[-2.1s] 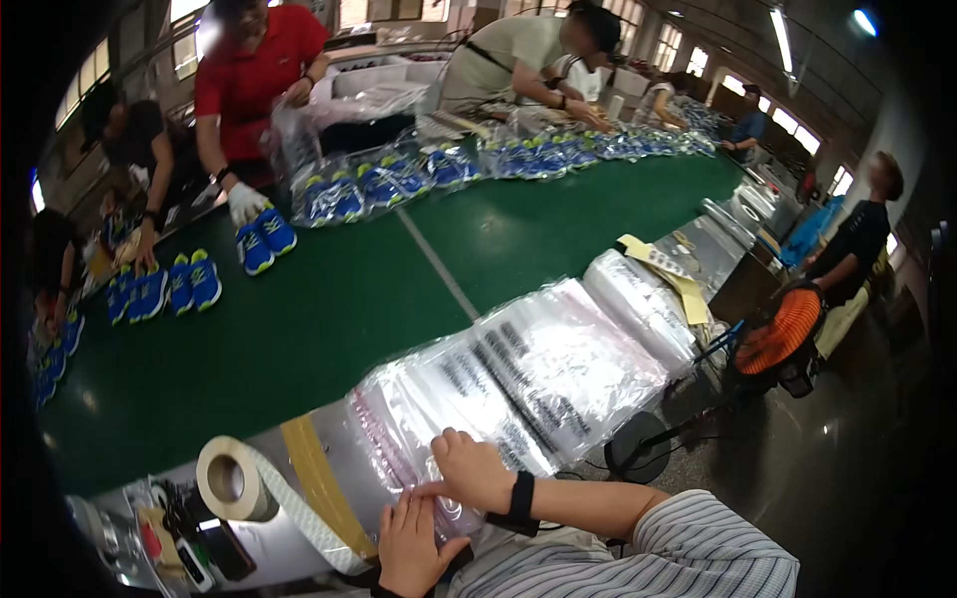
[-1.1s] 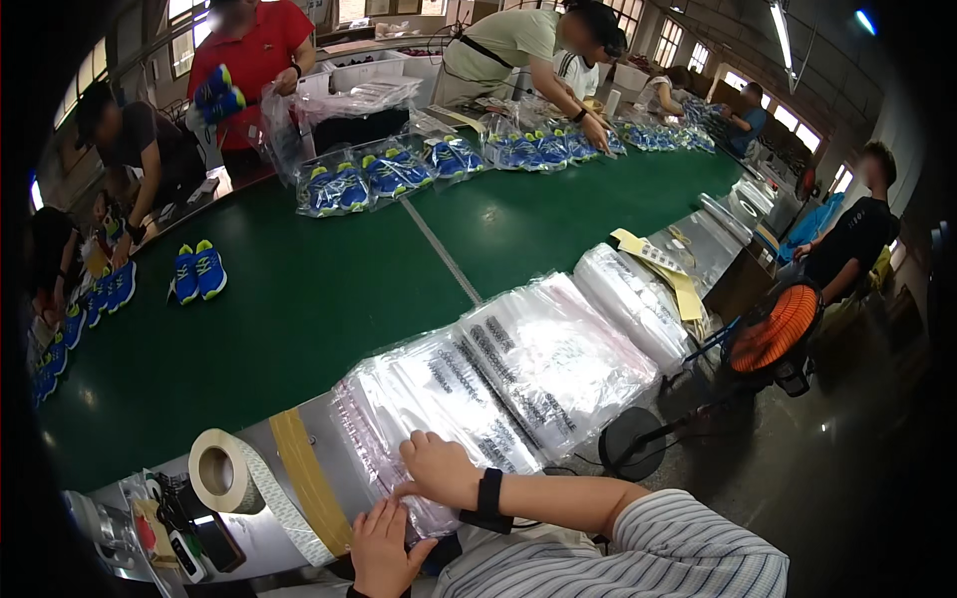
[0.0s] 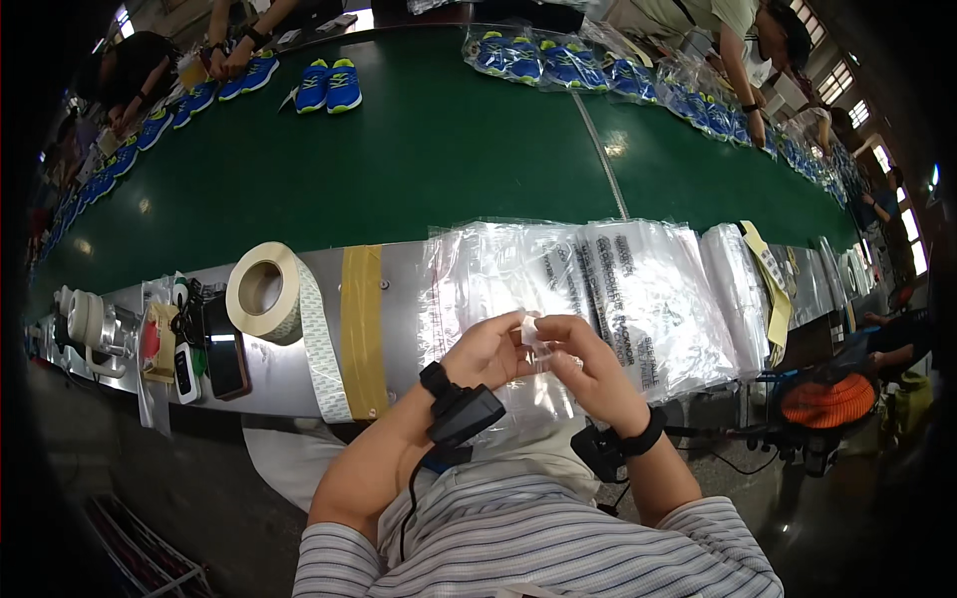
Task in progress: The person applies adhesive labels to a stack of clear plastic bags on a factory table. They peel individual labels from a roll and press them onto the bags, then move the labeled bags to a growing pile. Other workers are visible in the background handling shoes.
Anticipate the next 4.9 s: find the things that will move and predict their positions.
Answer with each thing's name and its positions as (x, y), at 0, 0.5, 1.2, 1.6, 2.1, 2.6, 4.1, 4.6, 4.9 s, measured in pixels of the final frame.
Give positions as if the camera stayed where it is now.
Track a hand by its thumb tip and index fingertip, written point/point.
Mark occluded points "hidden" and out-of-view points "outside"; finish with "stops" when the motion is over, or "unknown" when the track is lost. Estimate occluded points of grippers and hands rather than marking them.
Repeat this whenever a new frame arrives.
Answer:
small white label: hidden hidden hidden hidden (435, 427) (367, 378) (553, 344) (538, 333) hidden
clear plastic bag: (511, 321) (534, 322) (584, 312) (656, 308) stops
clear plastic bag: hidden hidden hidden (518, 321) (518, 321) (518, 321) (519, 307) (532, 305) (514, 320)
left hand: (515, 303)/(540, 319) (443, 340)/(463, 327) (353, 431)/(343, 421) (385, 408)/(397, 398) (437, 436)/(420, 416) (377, 389)/(379, 378) (521, 339)/(539, 325) (532, 310)/(552, 313) (426, 345)/(475, 349)
right hand: (543, 363)/(541, 329) (586, 323)/(577, 319) (595, 331)/(589, 324) (444, 440)/(439, 432) (453, 421)/(444, 411) (475, 410)/(482, 404) (508, 343)/(507, 338) (552, 342)/(549, 330) (511, 407)/(499, 356)

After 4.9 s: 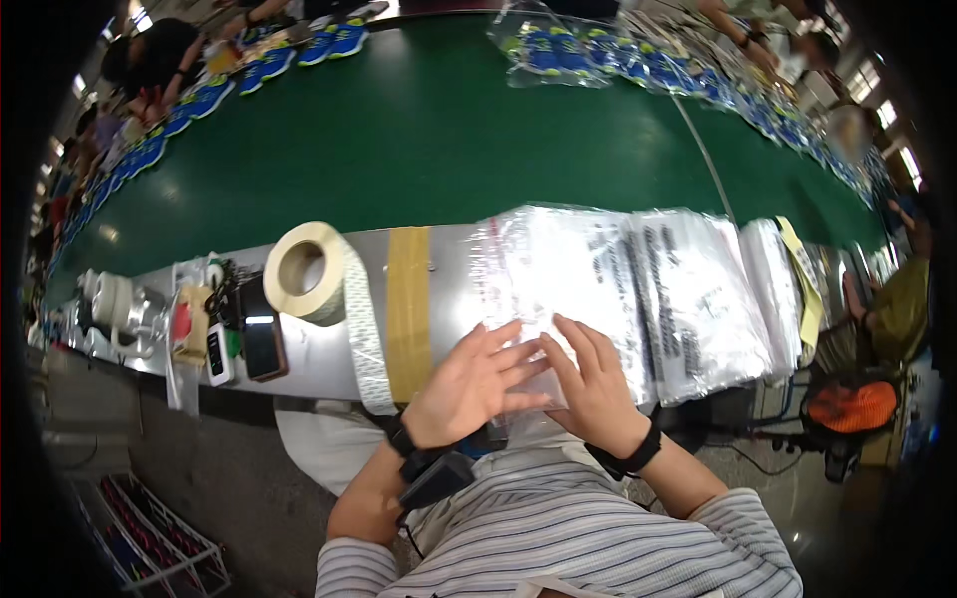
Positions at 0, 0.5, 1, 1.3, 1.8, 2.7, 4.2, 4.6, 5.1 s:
roll of adhesive labels: (309, 272) (309, 272) (309, 272) (309, 276) (333, 263) (315, 273) stops
clear plastic bag: (561, 306) (617, 310) (698, 305) stops
clear plastic bag: hidden hidden (562, 303) (562, 303) (562, 303) (562, 303) (543, 313) (580, 298) (557, 313)
left hand: (475, 328)/(524, 334) (491, 345)/(468, 307) (353, 433)/(344, 416) (420, 409)/(427, 398) (436, 397)/(408, 368) (522, 431)/(506, 377) (495, 310)/(527, 321) (548, 311)/(558, 301) (470, 326)/(512, 324)
right hand: (557, 394)/(550, 342) (718, 307)/(711, 312) (706, 335)/(716, 317) (519, 386)/(515, 371) (458, 390)/(461, 381) (524, 348)/(555, 324) (529, 335)/(536, 333) (626, 321)/(617, 325) (578, 365)/(580, 338)

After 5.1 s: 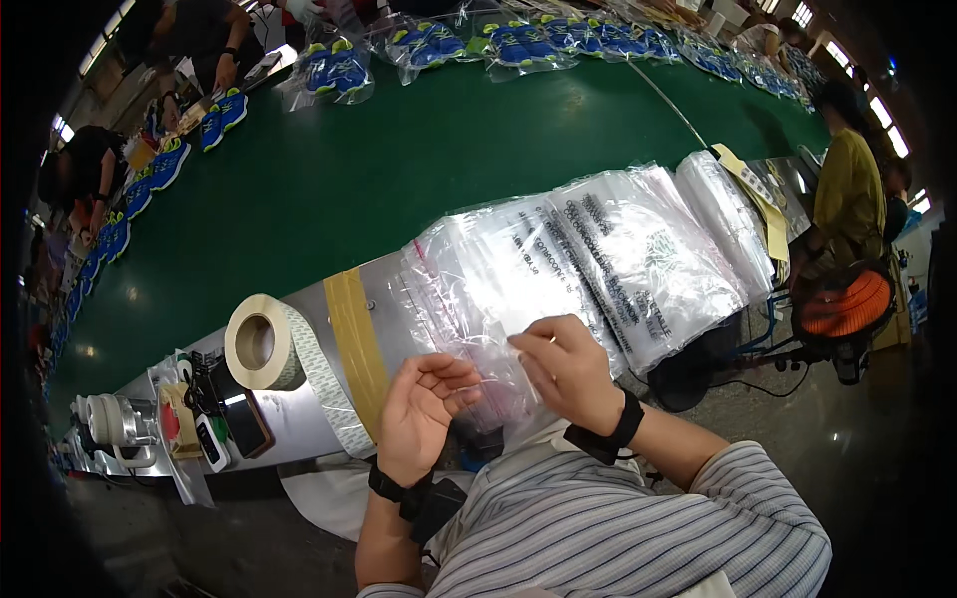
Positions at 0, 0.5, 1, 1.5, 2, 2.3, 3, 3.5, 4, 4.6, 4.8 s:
roll of adhesive labels: (266, 344) (266, 344) (264, 343) (267, 336) (270, 329) (272, 324) (260, 345) stops
clear plastic bag: (501, 314) (666, 260) (650, 259) stops
left hand: (411, 355)/(455, 339) (382, 439)/(377, 415) (387, 460)/(383, 444) (382, 385)/(390, 386) (398, 416)/(403, 413) (388, 434)/(359, 421) (328, 422)/(332, 417) (504, 438)/(464, 388) (501, 437)/(461, 394) (493, 435)/(460, 395) (453, 403)/(462, 366)
right hand: (531, 361)/(522, 335) (741, 289)/(750, 280) (440, 401)/(449, 392) (382, 382)/(376, 379) (407, 409)/(403, 403) (387, 417)/(390, 406) (422, 426)/(440, 411) (514, 317)/(525, 315) (502, 330)/(515, 325) (515, 322)/(524, 322) (514, 330)/(522, 326)

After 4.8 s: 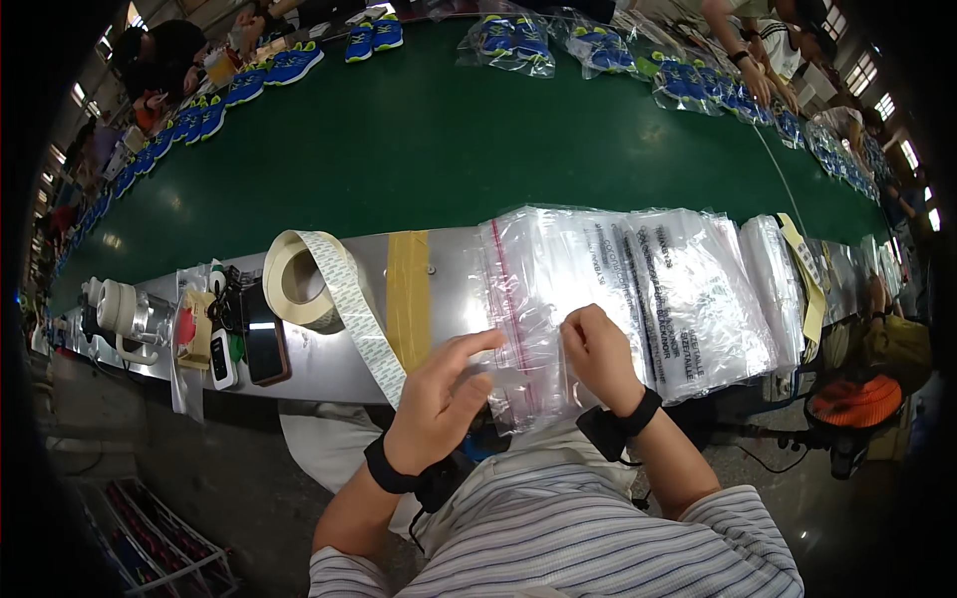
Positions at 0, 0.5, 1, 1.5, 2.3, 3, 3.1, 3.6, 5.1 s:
small white label: hidden (564, 341) hidden hidden hidden (709, 300) stops
small white label: hidden hidden hidden hidden hidden (505, 345) (488, 366) (445, 359) hidden
clear plastic bag: (556, 314) (587, 306) (571, 315) (706, 302) (696, 300) stops
left hand: (503, 384)/(513, 351) (564, 322)/(580, 317) (469, 326)/(522, 324) (398, 418)/(403, 408) (327, 317)/(350, 308) (485, 407)/(478, 379) (492, 388)/(482, 356) (443, 354)/(448, 353) (504, 408)/(512, 361)
right hand: (564, 332)/(572, 331) (636, 316)/(631, 323) (570, 399)/(578, 350) (760, 351)/(785, 340) (482, 394)/(490, 398) (528, 353)/(529, 352) (501, 373)/(500, 366) (463, 367)/(468, 358) (531, 308)/(537, 300)

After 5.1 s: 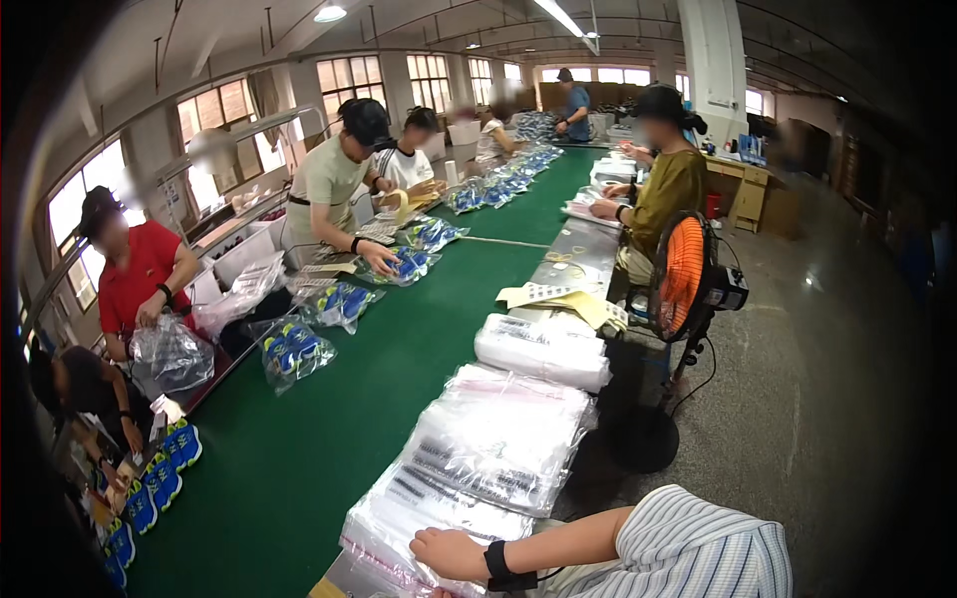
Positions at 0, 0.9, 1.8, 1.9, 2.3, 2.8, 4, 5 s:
clear plastic bag: (426, 531) (421, 526) (412, 500) (410, 496) (413, 505) (414, 519) (482, 447) (482, 447)
left hand: outside/(448, 593) (408, 559)/(427, 551) (426, 568)/(424, 564) (414, 560)/(422, 557) (405, 567)/(425, 566) (353, 565)/(399, 548) outside outside
right hand: (423, 558)/(421, 550) (435, 552)/(442, 554) (423, 555)/(430, 551) (415, 556)/(419, 551) (416, 584)/(409, 571) outside/(409, 574) (472, 563)/(456, 556) outside

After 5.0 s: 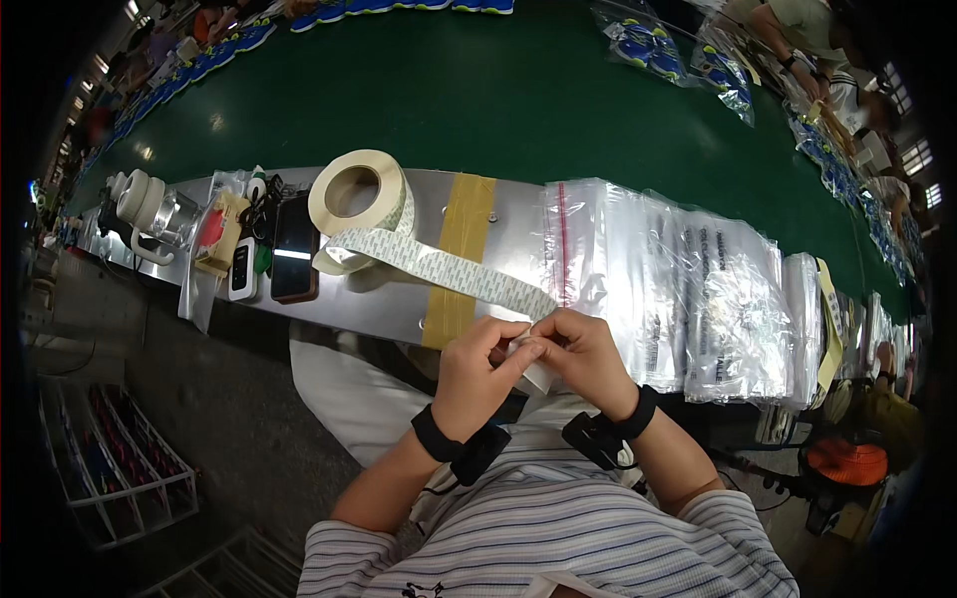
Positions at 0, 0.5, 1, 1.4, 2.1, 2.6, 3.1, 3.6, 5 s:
small white label: (525, 341) (526, 350) hidden hidden (620, 321) (632, 282) (742, 297) hidden hidden
clear plastic bag: (613, 277) (613, 277) (613, 277) (613, 277) (617, 277) (624, 265) (735, 290) (731, 306) hidden
left hand: (528, 347)/(523, 330) (515, 340)/(519, 323) (569, 389)/(570, 338) (573, 391)/(562, 324) (608, 307)/(617, 296) (631, 265)/(641, 277) (394, 363)/(433, 361) (396, 342)/(382, 328) (480, 315)/(477, 325)
right hand: (525, 342)/(531, 338) (638, 311)/(664, 292) (796, 362)/(808, 354) (586, 288)/(609, 290) (618, 288)/(614, 286) (657, 296)/(650, 286) (772, 336)/(770, 338) (686, 322)/(691, 305) (507, 337)/(506, 338)

